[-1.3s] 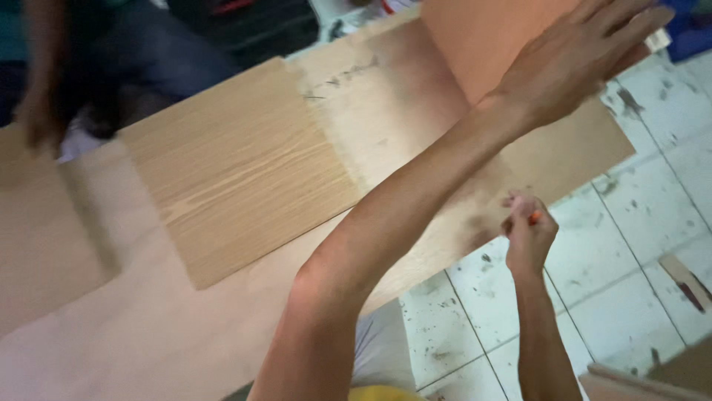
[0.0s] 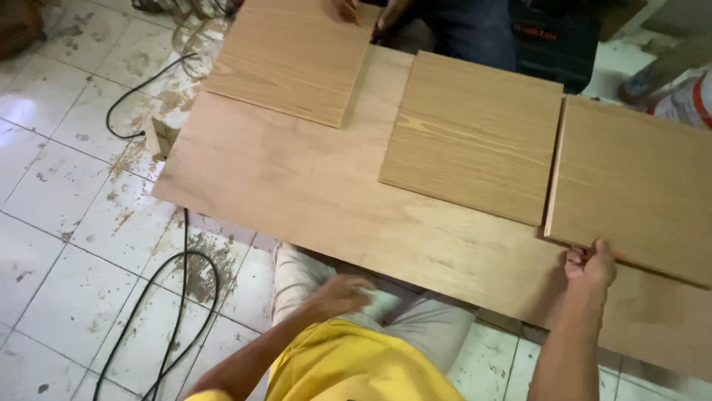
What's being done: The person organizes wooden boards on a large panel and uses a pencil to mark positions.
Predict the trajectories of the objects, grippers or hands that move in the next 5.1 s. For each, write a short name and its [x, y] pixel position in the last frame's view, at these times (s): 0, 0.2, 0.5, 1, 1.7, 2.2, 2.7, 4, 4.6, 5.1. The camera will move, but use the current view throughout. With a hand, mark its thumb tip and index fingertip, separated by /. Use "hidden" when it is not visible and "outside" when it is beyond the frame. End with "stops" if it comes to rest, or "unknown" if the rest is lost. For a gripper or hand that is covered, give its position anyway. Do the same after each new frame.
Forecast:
wooden board with fine grain: [640, 189] [639, 190] [635, 189] [637, 189] [661, 214] outside hidden [625, 309] stops
orange pencil: [613, 256] [613, 255] [612, 256] [635, 267] [676, 286] outside hidden [601, 311] [606, 308] [546, 281]
left hand: [373, 307]/[377, 300] [316, 295]/[313, 302] [298, 289]/[298, 293] [290, 285]/[293, 287] stops
right hand: [603, 247]/[598, 257] [602, 242]/[595, 250] [596, 240]/[596, 250] [597, 239]/[599, 246] [663, 275]/[680, 269] outside unknown

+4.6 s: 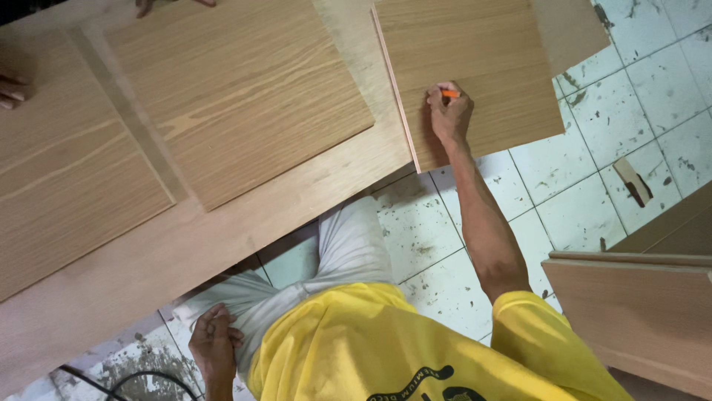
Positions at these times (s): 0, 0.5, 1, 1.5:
orange pencil: [449, 94] [396, 113] [157, 181] [140, 177]
wooden board with pale oval grain: [61, 173] [61, 173] [75, 161] [87, 155]
left hand: [225, 318]/[225, 313] [221, 324]/[222, 315] outside [76, 311]/outside
right hand: [434, 95]/[429, 96] [379, 114]/[378, 115] [142, 185]/[143, 173] [121, 181]/[114, 182]

